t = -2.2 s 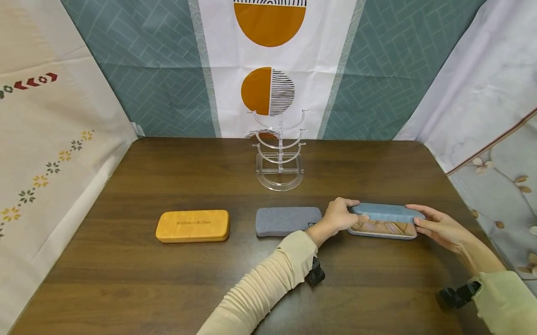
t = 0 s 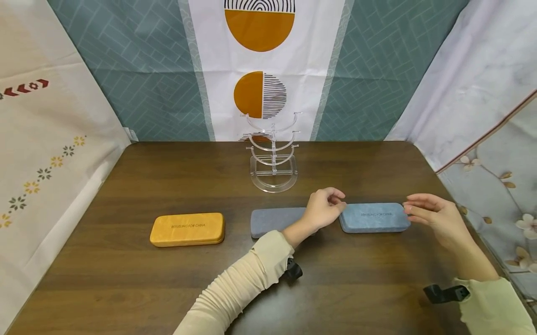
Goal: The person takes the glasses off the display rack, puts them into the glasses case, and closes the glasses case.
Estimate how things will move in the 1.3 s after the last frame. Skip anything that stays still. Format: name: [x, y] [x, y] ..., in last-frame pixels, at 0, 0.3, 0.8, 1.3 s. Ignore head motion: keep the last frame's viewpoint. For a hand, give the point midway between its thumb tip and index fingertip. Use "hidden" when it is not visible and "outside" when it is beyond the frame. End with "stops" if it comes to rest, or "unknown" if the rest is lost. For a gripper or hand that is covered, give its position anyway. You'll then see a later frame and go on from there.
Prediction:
left hand: [344, 201] [337, 199] [323, 195] [303, 195]
right hand: [406, 204] [397, 201] [382, 198] [358, 196]

